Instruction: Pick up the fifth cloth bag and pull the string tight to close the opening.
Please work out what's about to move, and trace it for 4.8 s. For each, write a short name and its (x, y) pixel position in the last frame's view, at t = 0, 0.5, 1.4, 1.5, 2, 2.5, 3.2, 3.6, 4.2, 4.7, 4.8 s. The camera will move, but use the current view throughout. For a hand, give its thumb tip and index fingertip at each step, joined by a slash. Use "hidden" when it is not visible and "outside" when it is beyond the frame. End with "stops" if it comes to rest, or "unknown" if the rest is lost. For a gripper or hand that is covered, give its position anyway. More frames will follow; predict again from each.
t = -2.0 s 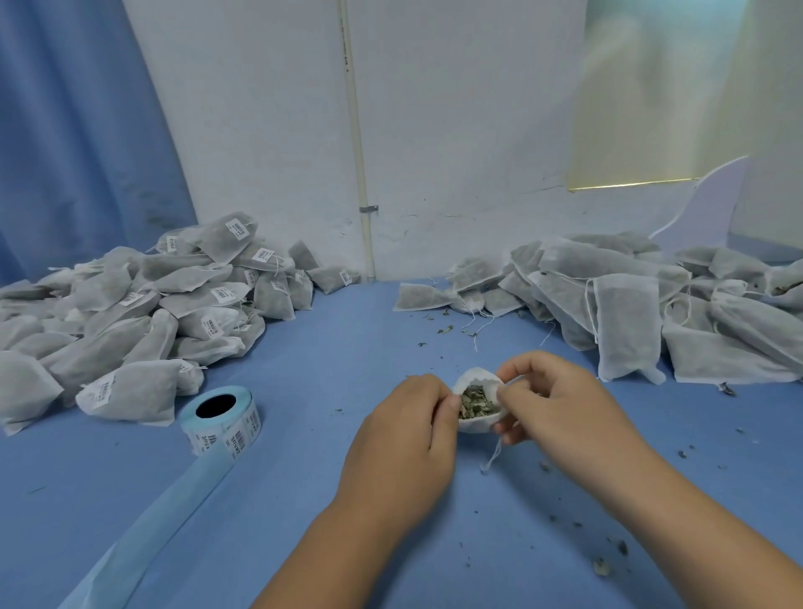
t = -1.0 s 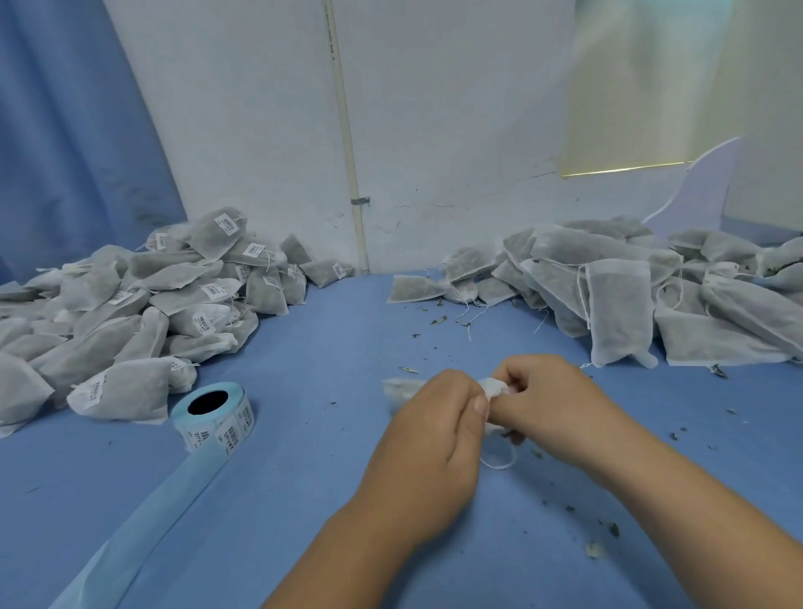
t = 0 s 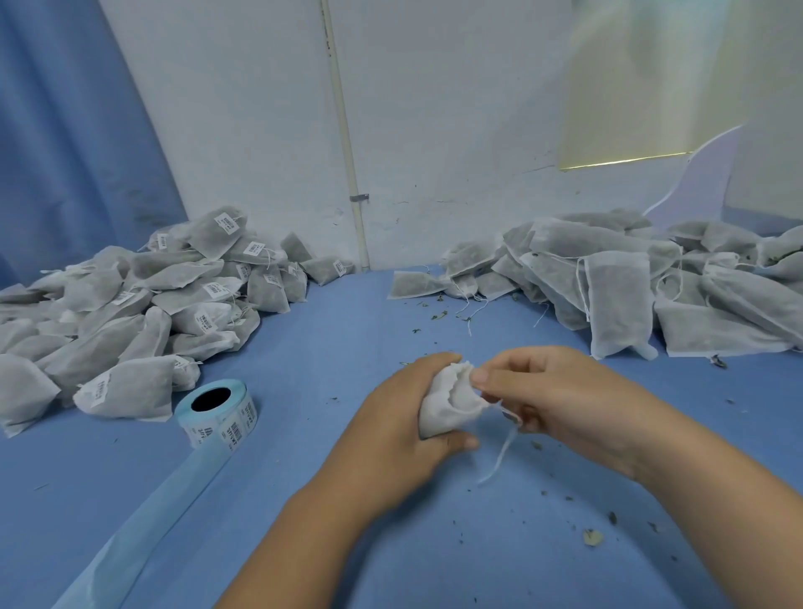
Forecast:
white drawstring cloth bag: (448, 402) (431, 394) (436, 412) (436, 420) (464, 498) (293, 558) outside outside (149, 580) (136, 580) (133, 580)
blue roll of barcode labels: (216, 414) (216, 414) (216, 414) (216, 414) (216, 414) (216, 414) (217, 410) (245, 401) (240, 400) stops
left hand: (482, 444)/(485, 369) (457, 416)/(435, 396) (432, 436)/(455, 365) (426, 443)/(456, 366) (522, 433)/(515, 431) (351, 402)/(334, 432) (163, 476)/(149, 491) (171, 456)/(148, 482) (193, 440)/(202, 457) (186, 440)/(198, 456) (182, 441)/(199, 455)
right hand: (464, 378)/(469, 399) (459, 472)/(448, 427) (467, 374)/(526, 396) (493, 359)/(557, 373) (540, 320)/(600, 352) (375, 371)/(405, 388) (254, 414)/(230, 406) (278, 397)/(264, 392) (218, 454)/(231, 451) (226, 456)/(230, 440) (219, 461)/(231, 442)

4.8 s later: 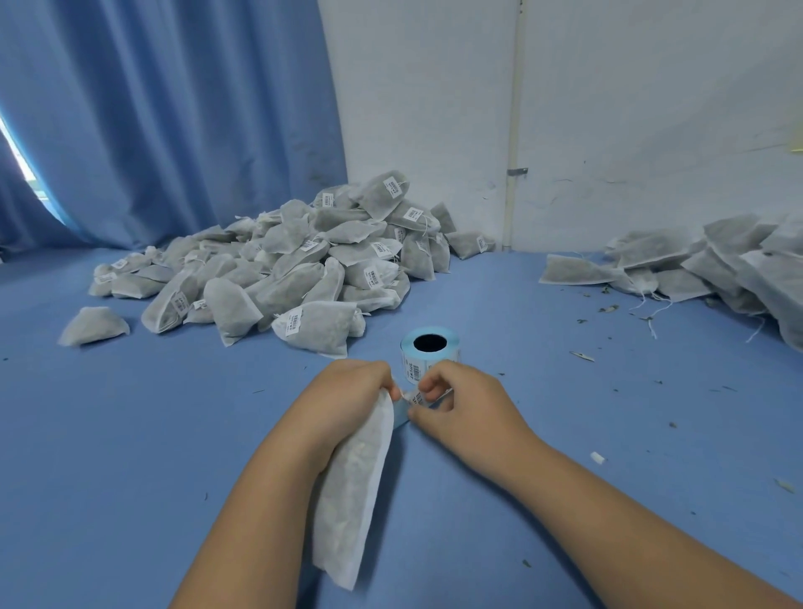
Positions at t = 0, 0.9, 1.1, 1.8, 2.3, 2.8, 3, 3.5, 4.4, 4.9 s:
white drawstring cloth bag: (353, 492) (412, 512) (471, 479) (525, 519) (522, 516) (522, 530) (512, 528) (508, 524) (507, 524) (514, 522)
left hand: (390, 382)/(405, 398) (495, 390)/(504, 412) (525, 340)/(548, 354) (601, 415)/(591, 438) (576, 399)/(579, 424) (592, 428)/(596, 458) (595, 424)/(601, 448) (589, 405)/(580, 428) (564, 393)/(573, 419) (579, 405)/(580, 430)
right hand: (408, 408)/(419, 393) (511, 381)/(509, 394) (551, 390)/(549, 403) (581, 389)/(577, 401) (577, 404)/(579, 422) (596, 436)/(598, 444) (609, 438)/(602, 449) (586, 415)/(583, 402) (570, 409)/(581, 432) (581, 404)/(596, 414)

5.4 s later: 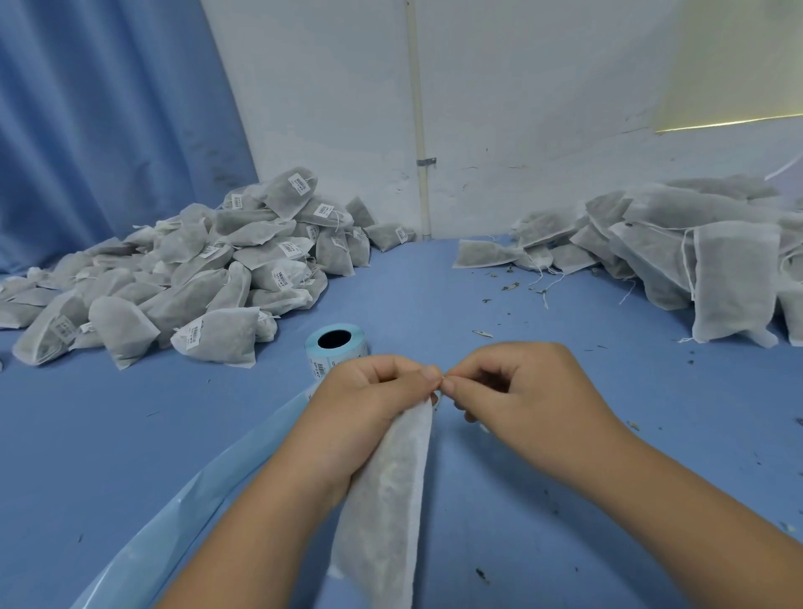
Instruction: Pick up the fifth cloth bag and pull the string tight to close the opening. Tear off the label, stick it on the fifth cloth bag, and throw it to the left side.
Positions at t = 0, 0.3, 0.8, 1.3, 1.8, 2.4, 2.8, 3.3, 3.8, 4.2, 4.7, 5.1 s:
white drawstring cloth bag: (383, 502) (374, 501) (372, 491) (400, 486) (415, 429) (345, 391) (279, 385) (260, 391) (267, 395) stops
left hand: (440, 369)/(444, 392) (429, 371)/(435, 394) (429, 370)/(428, 390) (446, 418)/(434, 446) (440, 373)/(441, 395) (342, 339)/(348, 357) (290, 346)/(308, 358) (274, 354)/(293, 377) stops
right hand: (441, 381)/(443, 401) (470, 345)/(480, 359) (497, 353)/(505, 363) (517, 325)/(541, 335) (436, 395)/(426, 397) (419, 414)/(388, 390) (363, 382)/(362, 380) (295, 405)/(319, 403) (308, 403)/(319, 422) (303, 398)/(343, 411) (304, 395)/(317, 436) (312, 396)/(324, 428)

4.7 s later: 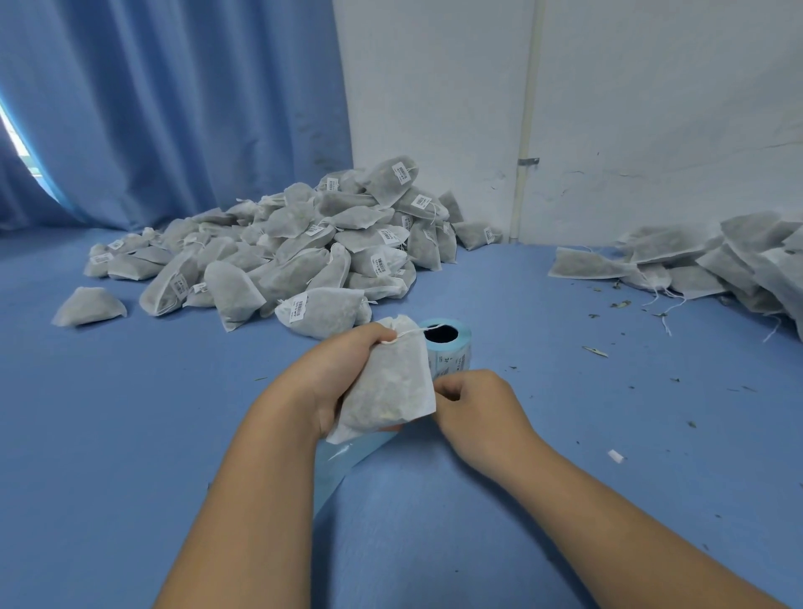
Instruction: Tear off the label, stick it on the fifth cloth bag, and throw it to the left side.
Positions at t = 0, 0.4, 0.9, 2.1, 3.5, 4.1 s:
white drawstring cloth bag: (389, 382) (383, 382) (384, 380) (530, 499) (565, 466) (522, 404)
white barcode label: hidden hidden (440, 391) (587, 387) (586, 425) (525, 356)
left hand: (399, 342)/(407, 364) (395, 343)/(406, 365) (392, 340)/(400, 359) (590, 475)/(611, 467) (632, 387)/(638, 409) (516, 317)/(532, 345)
right hand: (419, 387)/(438, 432) (425, 389)/(441, 424) (452, 399)/(461, 412) (635, 403)/(628, 407) (606, 421)/(599, 425) (532, 388)/(517, 386)

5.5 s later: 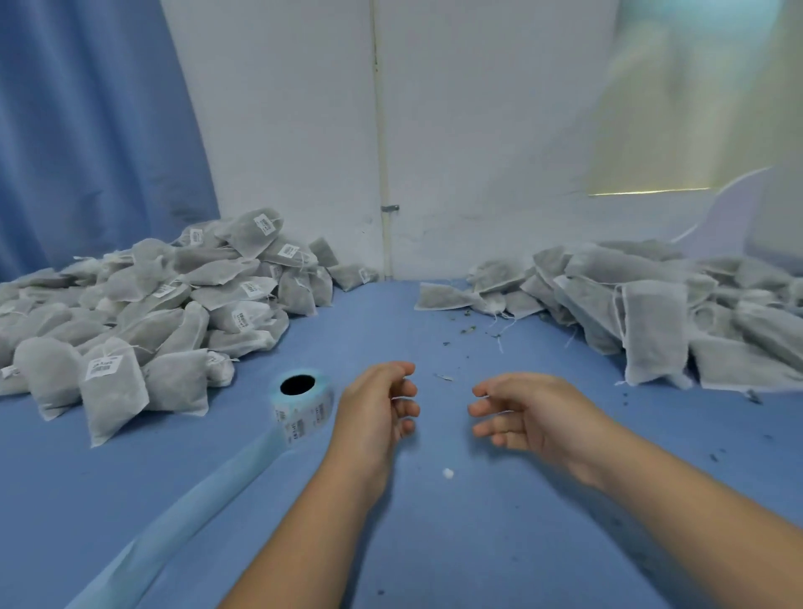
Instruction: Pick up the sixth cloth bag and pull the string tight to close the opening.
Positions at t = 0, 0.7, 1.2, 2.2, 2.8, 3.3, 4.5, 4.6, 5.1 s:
white drawstring cloth bag: (655, 330) (655, 330) (572, 347) (533, 384) (532, 404) (557, 400) (545, 395) (554, 404) (557, 446)
left hand: (405, 373)/(415, 374) (467, 402)/(485, 406) (466, 372)/(475, 377) (527, 403)/(500, 355) (480, 361)/(497, 374) (505, 372)/(524, 386) (533, 385)/(498, 377) (582, 436)/(531, 385) (543, 446)/(585, 408)
right hand: (485, 389)/(473, 394) (637, 354)/(673, 339) (550, 388)/(549, 368) (533, 388)/(536, 363) (533, 398)/(550, 384) (522, 426)/(510, 433) (547, 377)/(602, 420) (553, 381)/(617, 409) (663, 332)/(714, 371)

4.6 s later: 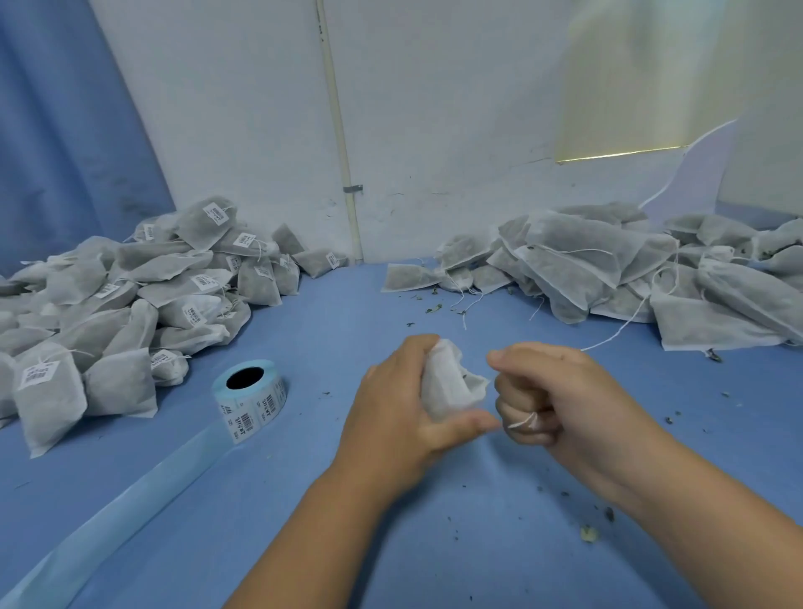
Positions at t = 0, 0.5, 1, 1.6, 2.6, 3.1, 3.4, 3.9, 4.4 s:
white drawstring cloth bag: (449, 382) (467, 425) (452, 500) (435, 478) (418, 498) (412, 505) (413, 509) (410, 520) (409, 527)
left hand: (508, 411)/(463, 361) (478, 423)/(521, 381) (485, 421)/(528, 432) (455, 334)/(470, 325) (447, 383)/(448, 401) (446, 388)/(445, 404) (459, 393)/(456, 413) (467, 405)/(466, 437) (469, 413)/(472, 445)
right hand: (485, 355)/(544, 380) (593, 295)/(647, 332) (547, 304)/(596, 344) (486, 363)/(498, 386) (480, 373)/(484, 372) (472, 380)/(471, 378) (464, 391)/(463, 407) (470, 416)/(464, 434) (478, 429)/(469, 440)

